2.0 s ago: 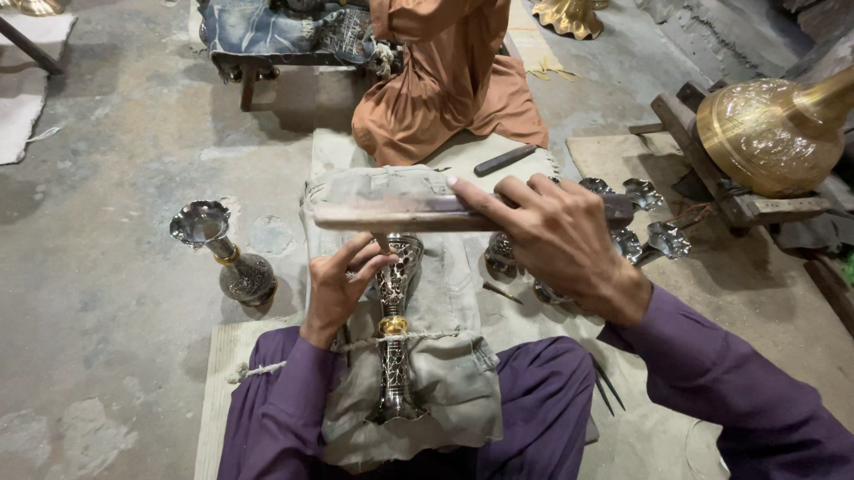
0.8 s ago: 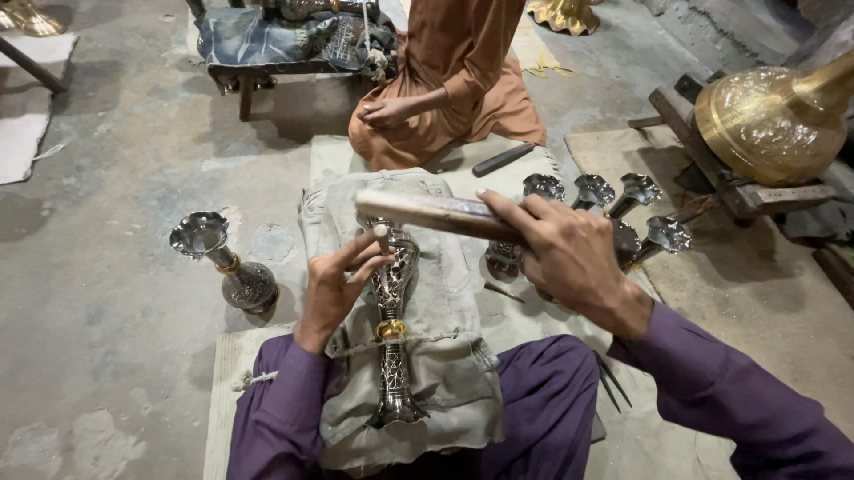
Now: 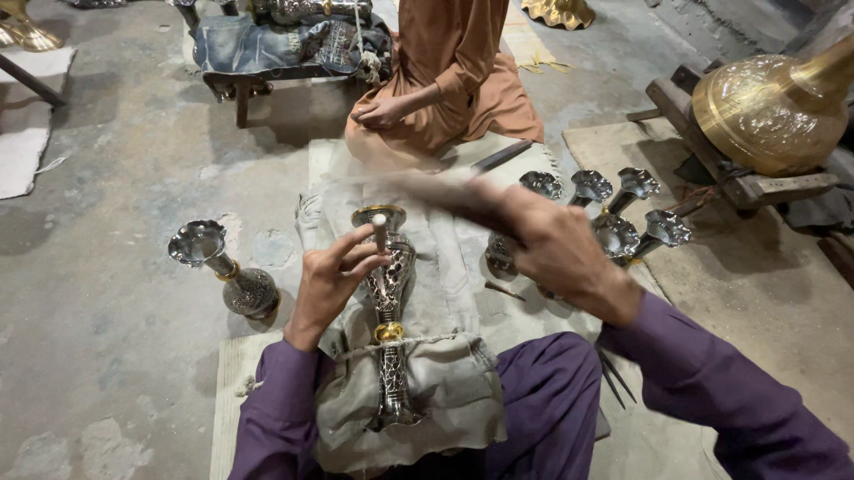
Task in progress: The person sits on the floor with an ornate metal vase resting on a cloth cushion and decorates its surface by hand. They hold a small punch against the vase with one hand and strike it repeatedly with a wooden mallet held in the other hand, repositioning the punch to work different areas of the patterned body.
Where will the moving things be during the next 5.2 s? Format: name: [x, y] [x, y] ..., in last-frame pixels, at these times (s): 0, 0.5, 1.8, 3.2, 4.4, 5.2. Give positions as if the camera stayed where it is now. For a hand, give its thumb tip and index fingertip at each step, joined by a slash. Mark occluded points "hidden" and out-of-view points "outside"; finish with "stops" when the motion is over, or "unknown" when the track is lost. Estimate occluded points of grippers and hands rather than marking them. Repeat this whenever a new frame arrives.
flat wooden mallet: [474, 204] [463, 235] [458, 214] [466, 225] [474, 215] [478, 234]
small metal punch: [380, 236] [389, 237] [388, 238] [397, 234] [418, 229] [403, 223]
left hand: [385, 256]/[379, 217] [388, 253]/[382, 222] [385, 255]/[382, 222] [389, 257]/[392, 221] [401, 255]/[415, 221] [400, 249]/[399, 212]
right hand: [497, 224]/[472, 174] [507, 254]/[471, 214] [507, 225]/[475, 188] [510, 249]/[501, 207] [518, 248]/[509, 202] [504, 250]/[487, 215]

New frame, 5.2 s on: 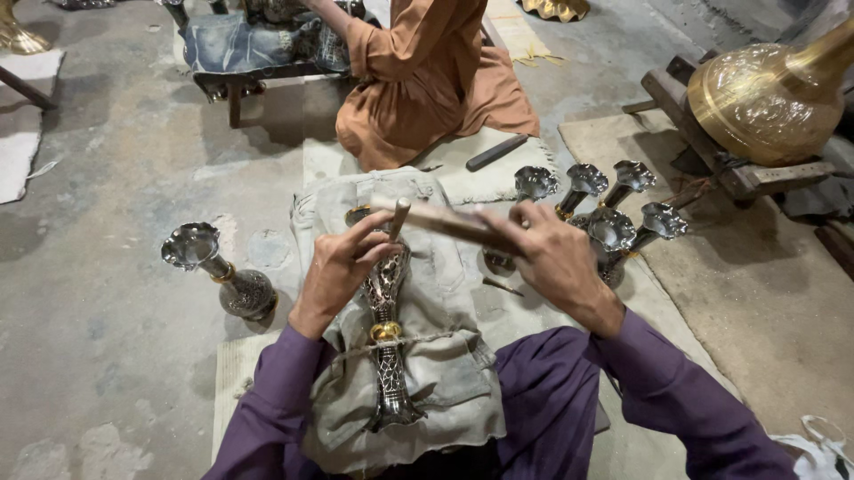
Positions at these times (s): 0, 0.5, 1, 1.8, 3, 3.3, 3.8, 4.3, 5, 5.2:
flat wooden mallet: [474, 231] [467, 196] [476, 184] [486, 201] [487, 230] [544, 177] [488, 220] [505, 177] [491, 190] [508, 170]
left hand: [395, 247]/[393, 210] [395, 247]/[392, 212] [392, 249]/[392, 212] [393, 248]/[396, 213] [396, 243]/[408, 206] [397, 244]/[412, 206] [397, 241]/[405, 208] stops
right hand: [501, 246]/[482, 212] [514, 224]/[493, 174] [513, 215]/[505, 168] [512, 238]/[502, 194] [519, 260]/[504, 220] [520, 225]/[529, 191] [529, 258]/[522, 219] [524, 234]/[529, 176] [522, 238]/[518, 186] [523, 228]/[531, 175]

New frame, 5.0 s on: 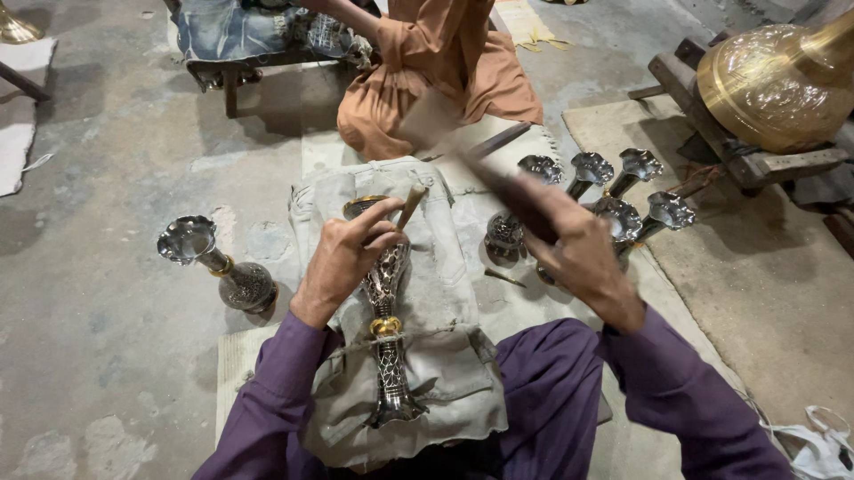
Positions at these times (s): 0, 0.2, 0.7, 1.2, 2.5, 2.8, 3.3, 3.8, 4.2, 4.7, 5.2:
flat wooden mallet: [494, 180] [511, 159] [516, 184] [512, 190] [509, 198] [517, 186] [483, 234] [501, 167] [496, 174] [513, 169] [513, 169]
right hand: [525, 229]/[521, 176] [526, 220]/[535, 165] [526, 228]/[529, 174] [532, 237]/[527, 185] [546, 230]/[541, 183] [546, 232]/[548, 179] [535, 255]/[501, 214] [536, 215]/[535, 159] [547, 217]/[538, 163] [538, 219]/[541, 163] [537, 220]/[539, 164]

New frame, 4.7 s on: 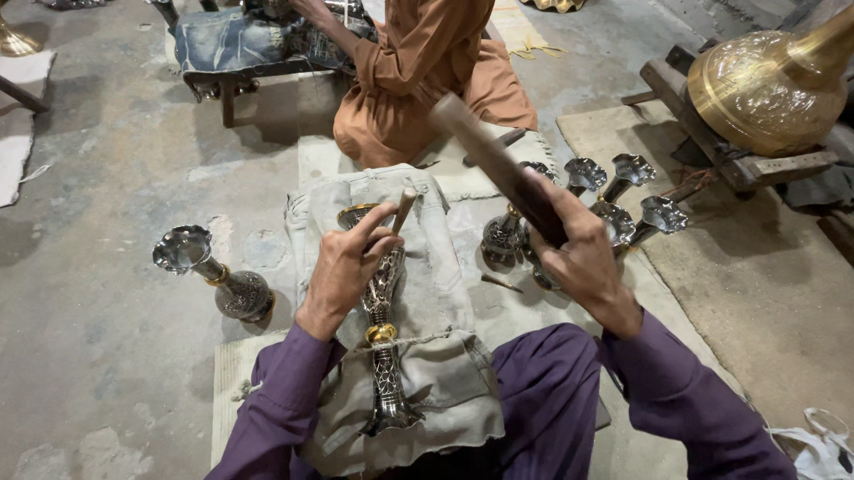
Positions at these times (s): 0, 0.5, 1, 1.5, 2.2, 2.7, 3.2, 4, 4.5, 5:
flat wooden mallet: [507, 176] [506, 175] [497, 191] [491, 204] [484, 246] [503, 216] [541, 306] [506, 277] [515, 290] [492, 277]
small metal punch: [402, 213] [403, 211] [404, 214] [407, 207] [413, 213] [414, 212] [369, 237] [425, 270] [427, 282] [421, 259]
left hand: [397, 240]/[395, 203] [398, 239]/[395, 202] [396, 239]/[397, 201] [397, 236]/[398, 197] [400, 241]/[412, 201] [396, 238]/[409, 208] [368, 265]/[370, 225] [400, 287]/[423, 258] [396, 290]/[423, 269] [401, 280]/[419, 248]
right hand: [533, 225]/[534, 170] [532, 226]/[532, 170] [525, 232]/[521, 179] [536, 235]/[521, 186] [519, 262]/[490, 226] [544, 257]/[534, 204] [454, 357]/[468, 343] [487, 316]/[507, 310] [494, 308]/[505, 293] [497, 315]/[509, 283]

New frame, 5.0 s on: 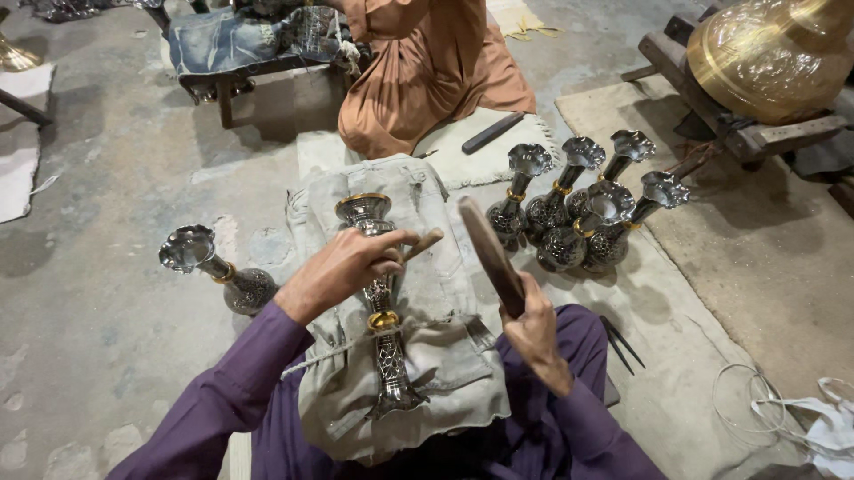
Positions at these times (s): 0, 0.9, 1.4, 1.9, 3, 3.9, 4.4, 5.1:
flat wooden mallet: [494, 261] [493, 261] [499, 264] [519, 261] [499, 276] [378, 428] [544, 299] [483, 224]
small metal punch: [420, 247] [423, 247] [426, 249] [429, 250] [428, 253] [353, 311] [314, 254] [396, 242]
left hand: [402, 268]/[418, 236] [402, 270]/[420, 235] [404, 269]/[421, 237] [404, 270]/[422, 241] [386, 259]/[420, 245] [359, 333]/[375, 327] [330, 266]/[308, 239] [388, 268]/[391, 222]
right hand: [501, 299]/[511, 267] [514, 296]/[511, 262] [512, 301]/[510, 275] [512, 300]/[516, 272] [525, 315]/[523, 286] [435, 421]/[411, 390] [470, 351]/[486, 339] [487, 294]/[501, 247]

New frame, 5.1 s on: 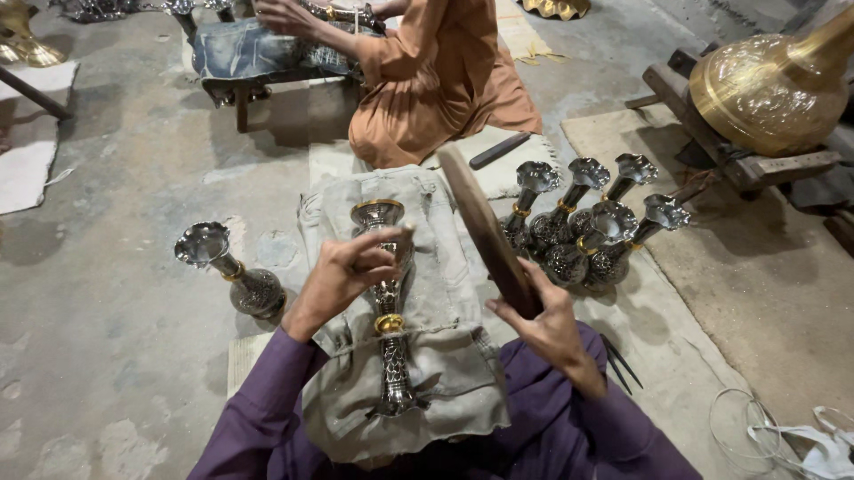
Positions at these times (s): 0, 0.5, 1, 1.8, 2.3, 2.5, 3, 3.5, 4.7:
flat wooden mallet: [490, 236] [465, 250] [507, 232] [481, 261] [462, 245] [461, 234] [462, 199] [468, 205] [454, 220]
small metal punch: [404, 249] [413, 245] [421, 256] [424, 261] [391, 244] [388, 242] [391, 241] [395, 241] [398, 240]
left hand: [396, 274]/[401, 230] [397, 273]/[409, 235] [398, 281]/[418, 244] [397, 282]/[425, 249] [391, 270]/[384, 233] [390, 271]/[382, 231] [391, 269]/[384, 230] [393, 269]/[388, 231] [394, 269]/[391, 231]
right hand: [491, 305]/[506, 260] [502, 284]/[497, 241] [513, 274]/[517, 231] [513, 298]/[511, 258] [504, 275]/[492, 232] [503, 261]/[487, 218] [511, 239]/[492, 184] [512, 242]/[499, 188] [494, 250]/[487, 192]

